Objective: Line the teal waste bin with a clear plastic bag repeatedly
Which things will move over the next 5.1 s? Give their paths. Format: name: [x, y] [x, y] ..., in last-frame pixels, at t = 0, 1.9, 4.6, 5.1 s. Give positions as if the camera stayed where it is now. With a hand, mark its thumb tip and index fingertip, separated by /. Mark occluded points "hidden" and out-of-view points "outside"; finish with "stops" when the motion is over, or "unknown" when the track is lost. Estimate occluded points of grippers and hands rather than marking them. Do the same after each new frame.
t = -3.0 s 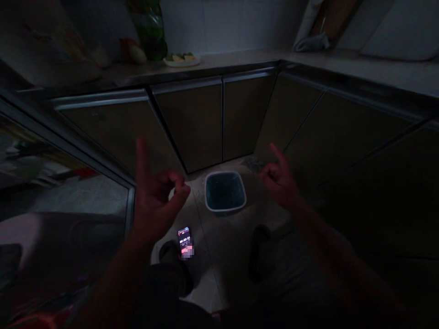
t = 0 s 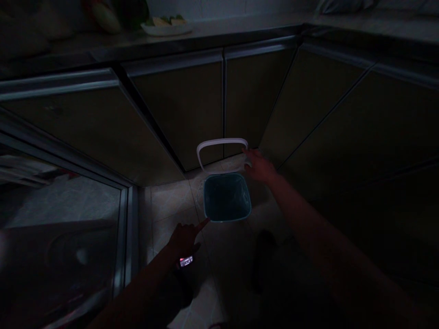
clear plastic bag: [228, 196] [245, 200] [231, 237] [226, 238]
left hand: [197, 245]/[207, 220] [177, 208]/[179, 189] [188, 214]/[191, 208] [185, 219]/[186, 220]
right hand: [246, 165]/[243, 149] [284, 197]/[287, 199] unknown

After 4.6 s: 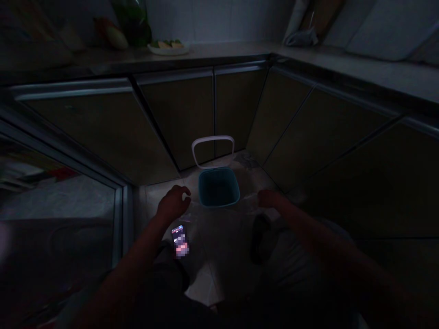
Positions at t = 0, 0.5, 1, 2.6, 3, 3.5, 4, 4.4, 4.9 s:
white hinged rim of the teal bin: [213, 152] [213, 152] [217, 165] [219, 185] [219, 185] [219, 185] [218, 185] [215, 172] [214, 149]
left hand: [187, 198]/[189, 195] [184, 202]/[185, 205] [182, 199]/[184, 202] [165, 149]/[173, 170] [164, 151]/[168, 170] [183, 207]/[184, 207] [185, 213]/[187, 211] [185, 218]/[186, 219] [184, 217]/[184, 222]

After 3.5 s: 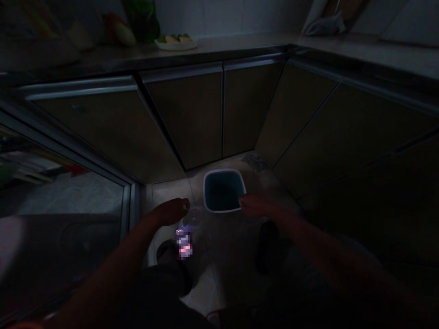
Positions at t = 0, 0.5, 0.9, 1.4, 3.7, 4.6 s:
clear plastic bag: [223, 224] [223, 224] [223, 224] [223, 224] hidden [229, 200]
white hinged rim of the teal bin: [224, 190] [225, 190] [221, 178] [221, 151] [224, 166] [224, 166]
left hand: [187, 210]/[188, 210] [189, 216]/[191, 214] [189, 221]/[190, 222] [188, 220]/[188, 225] unknown
right hand: [243, 207]/[243, 208] [238, 215]/[234, 217] [234, 181]/[232, 185] [238, 155]/[239, 142] unknown

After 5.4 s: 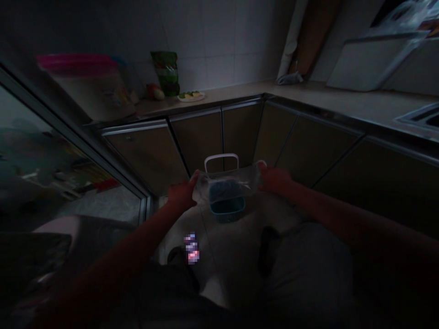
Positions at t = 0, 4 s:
clear plastic bag: [228, 186] [227, 195]
left hand: [198, 205]/[199, 176] [212, 205]/[216, 202]
right hand: [257, 189]/[257, 168] [243, 203]/[237, 203]

